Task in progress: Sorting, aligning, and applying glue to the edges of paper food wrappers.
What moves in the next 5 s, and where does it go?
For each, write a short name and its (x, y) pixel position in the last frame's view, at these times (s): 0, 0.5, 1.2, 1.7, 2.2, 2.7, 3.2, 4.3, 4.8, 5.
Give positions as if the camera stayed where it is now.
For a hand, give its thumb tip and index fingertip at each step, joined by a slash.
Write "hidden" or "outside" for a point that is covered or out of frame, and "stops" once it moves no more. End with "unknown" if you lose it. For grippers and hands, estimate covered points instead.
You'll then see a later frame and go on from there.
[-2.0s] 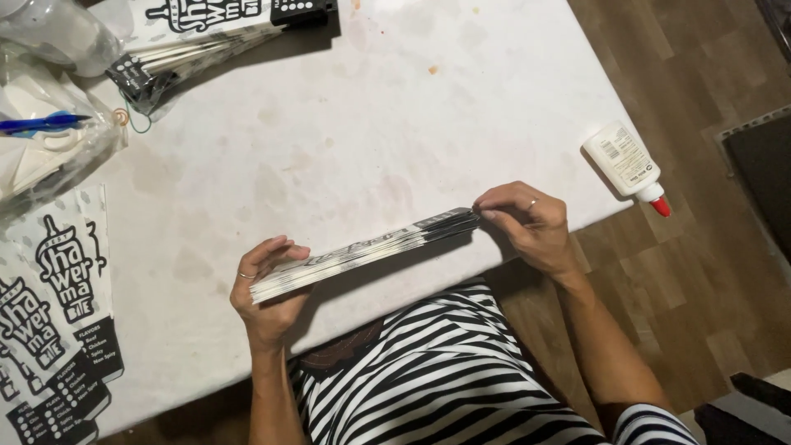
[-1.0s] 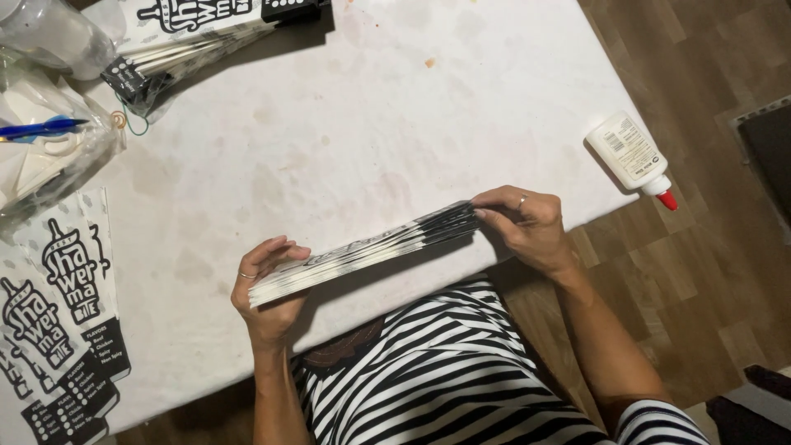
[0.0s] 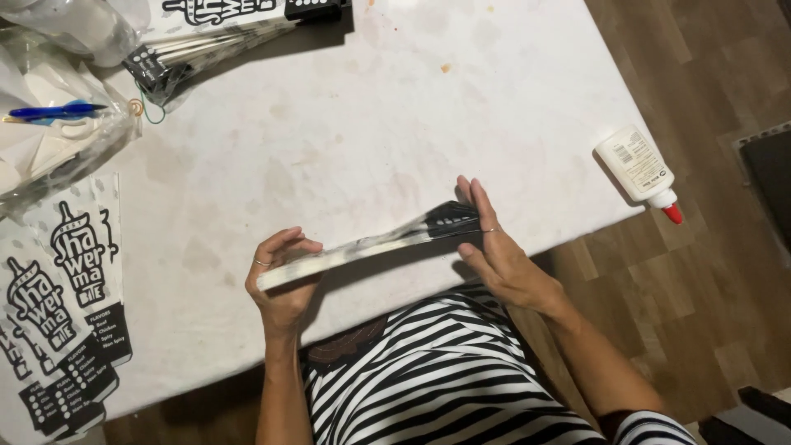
stack of printed paper wrappers: (368, 246) (336, 279) (279, 366) (286, 373) (358, 216) (328, 241) (307, 267) (224, 40) stops
black and white shawarma wrapper: hidden hidden hidden hidden hidden hidden hidden hidden (280, 192) (339, 181)
black and white shawarma wrapper: hidden hidden hidden hidden hidden hidden hidden (132, 285) (199, 272) (190, 276)
left hand: (330, 262)/(301, 231) (295, 303)/(253, 269) (348, 409)/(340, 393) (307, 347)/(302, 343) (219, 336)/(166, 322) (277, 293)/(238, 274) (253, 296)/(226, 277) (144, 303)/(87, 281) (265, 242)/(236, 215) (264, 245)/(225, 219)
right hand: (464, 239)/(474, 176) (450, 247)/(456, 221) (427, 360)/(413, 288) (450, 278)/(390, 214) (448, 152)/(451, 145) (375, 240)/(379, 203) (389, 247)/(376, 231) (324, 96)/(313, 73) (321, 311)/(291, 278) (371, 290)/(346, 264)

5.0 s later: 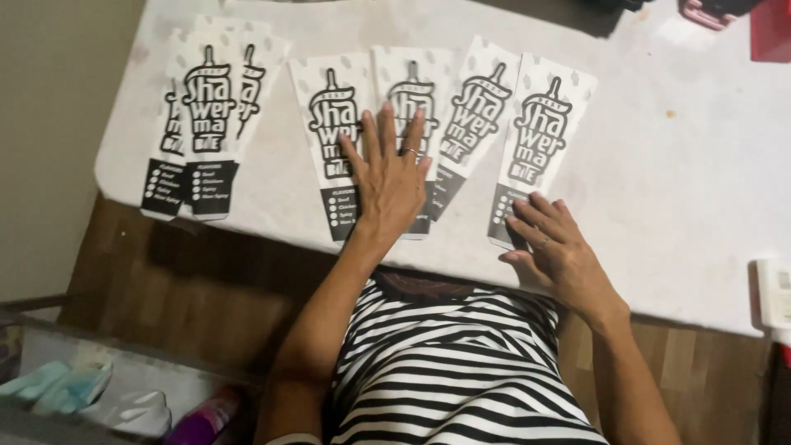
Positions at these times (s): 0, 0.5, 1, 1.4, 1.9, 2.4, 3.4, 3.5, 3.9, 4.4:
black and white shawarma wrapper: (539, 146) (568, 156) (574, 173) (547, 174) (541, 186) (639, 208) (676, 171) stops
black and white shawarma wrapper: (473, 124) (473, 126) (473, 126) (473, 126) (473, 126) (547, 160) (575, 181) (569, 183) stops
black and white shawarma wrapper: (412, 133) (407, 138) (407, 138) (407, 138) (407, 138) (488, 168) (436, 143) stops
left hand: (432, 159)/(423, 116) (521, 276)/(514, 251) (520, 280)/(516, 272) (504, 267)/(509, 265) (474, 251)/(498, 243) (505, 246)/(518, 208) (531, 289)/(533, 263) (532, 288)/(534, 268) (534, 281)/(530, 274) (525, 273)/(534, 267)
right hand: (508, 252)/(506, 217) (522, 270)/(526, 252) (531, 278)/(534, 277) (527, 278)/(532, 276) (532, 266)/(531, 248) (600, 230)/(609, 231) (538, 286)/(544, 269) (541, 285)/(547, 274) (547, 280)/(552, 281) (556, 279)/(561, 273)

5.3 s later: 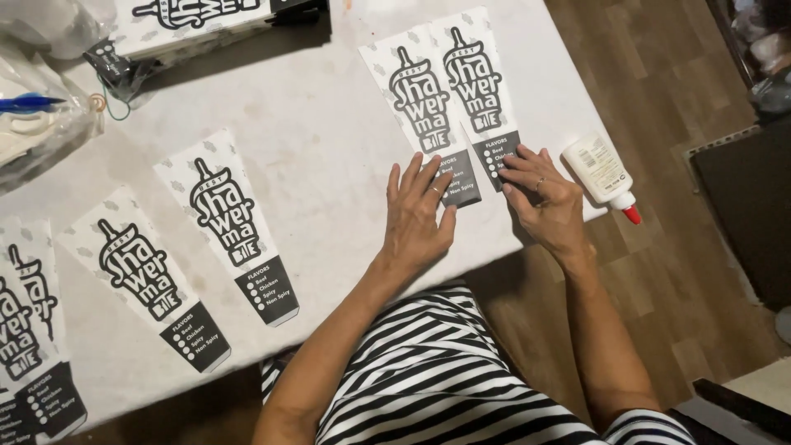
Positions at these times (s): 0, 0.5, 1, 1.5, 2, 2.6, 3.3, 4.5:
black and white shawarma wrapper: (232, 226) (227, 225) (334, 174) (345, 202) (346, 202) (356, 179) (391, 129) (387, 132)
black and white shawarma wrapper: (148, 278) (148, 278) (148, 278) (148, 278) (148, 278) (148, 278) (148, 278) (339, 144)
left hand: (452, 208)/(451, 175) (267, 271)/(265, 232) (367, 250)/(354, 233) (385, 304)/(378, 294) (378, 292)/(373, 291) (385, 271)/(382, 244) (409, 218)/(411, 191) (377, 223)/(363, 207)
right hand: (503, 185)/(500, 172) (499, 185)/(499, 171) (384, 273)/(377, 261) (387, 300)/(382, 293) (386, 290)/(393, 288) (443, 226)/(437, 213) (457, 203)/(454, 186) (408, 226)/(403, 212)

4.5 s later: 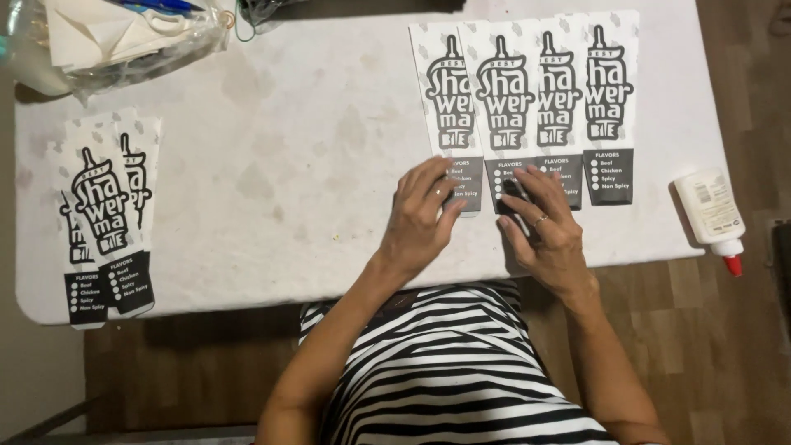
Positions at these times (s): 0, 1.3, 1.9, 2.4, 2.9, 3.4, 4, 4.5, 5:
black and white shawarma wrapper: (109, 216) (109, 216) (271, 148) (403, 120) (405, 125) (408, 122) (408, 123) (396, 127) (402, 127)
black and white shawarma wrapper: (138, 189) (138, 189) (138, 189) (138, 189) (138, 189) (138, 189) (138, 189) (130, 210) (359, 120)
left hand: (469, 203)/(459, 184) (376, 193)/(390, 183) (290, 210)/(283, 186) (418, 182)/(413, 153) (421, 195)/(415, 178) (423, 225)/(417, 207) (418, 214)/(414, 200) (156, 259)/(144, 247) (382, 186)/(375, 161)
right hand: (499, 214)/(499, 199) (479, 213)/(470, 207) (497, 215)/(472, 200) (476, 218)/(464, 207) (468, 214)/(452, 199) (428, 220)/(430, 214) (425, 213)/(430, 208) (425, 222)/(413, 208) (428, 216)/(412, 207)

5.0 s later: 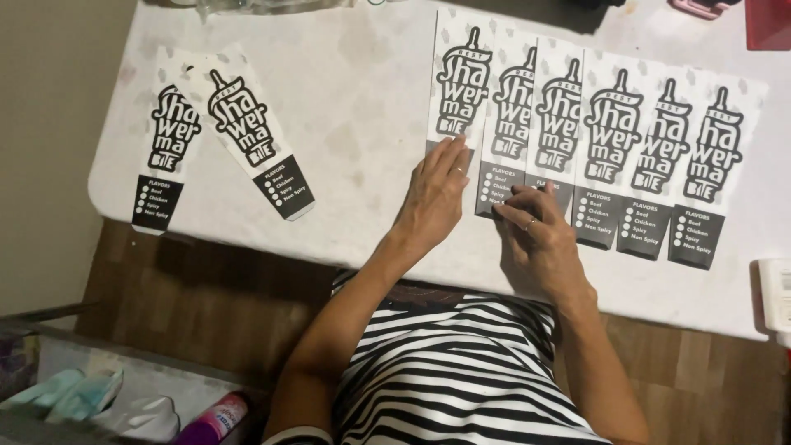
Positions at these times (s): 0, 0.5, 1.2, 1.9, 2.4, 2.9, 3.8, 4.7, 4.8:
black and white shawarma wrapper: (253, 132) (253, 132) (253, 132) (253, 132) (253, 132) (300, 127) (418, 110) stops
left hand: (464, 179)/(466, 152) (461, 191)/(463, 173) (450, 217)/(450, 199) (451, 207)/(447, 200) (444, 204)/(445, 197) (328, 179)/(321, 157) (405, 208)/(405, 187) (405, 199)/(403, 188) (402, 198)/(403, 187)
right hand: (506, 220)/(494, 206) (509, 218)/(495, 205) (456, 216)/(456, 208) (456, 210)/(461, 209) (460, 210)/(465, 205) (465, 213)/(452, 200) (423, 210)/(420, 194) (416, 204)/(421, 198) (416, 204)/(421, 198)

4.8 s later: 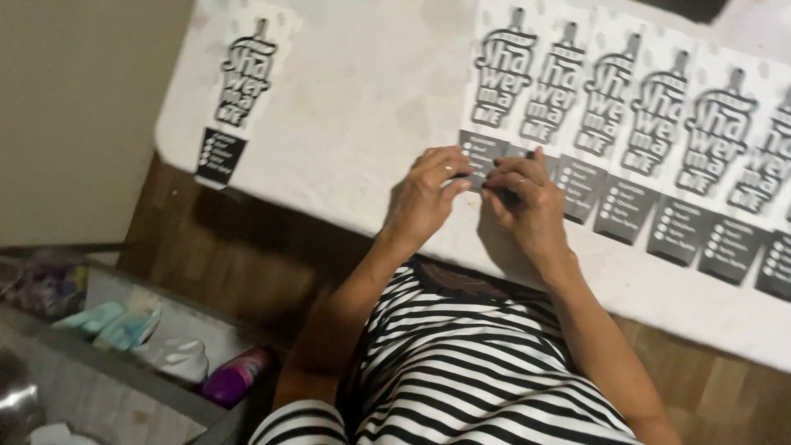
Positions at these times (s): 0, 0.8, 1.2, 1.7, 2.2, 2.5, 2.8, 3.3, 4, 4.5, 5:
black and white shawarma wrapper: (240, 93) (413, 73) (448, 77) stops
left hand: (469, 184)/(471, 173) (407, 142)/(410, 113) (441, 146)/(450, 121) (421, 186)/(425, 169) (425, 175)/(423, 170) (424, 174)/(426, 161) (419, 167)/(432, 154) (535, 184)/(565, 181) (758, 284)/(771, 268) (743, 295)/(763, 270) (741, 296)/(761, 270)
right hand: (481, 192)/(488, 187) (484, 194)/(469, 178) (483, 193)/(470, 178) (447, 187)/(446, 173) (437, 180)/(441, 176) (433, 177)/(442, 172) (442, 175)/(444, 169) outside outside outside outside

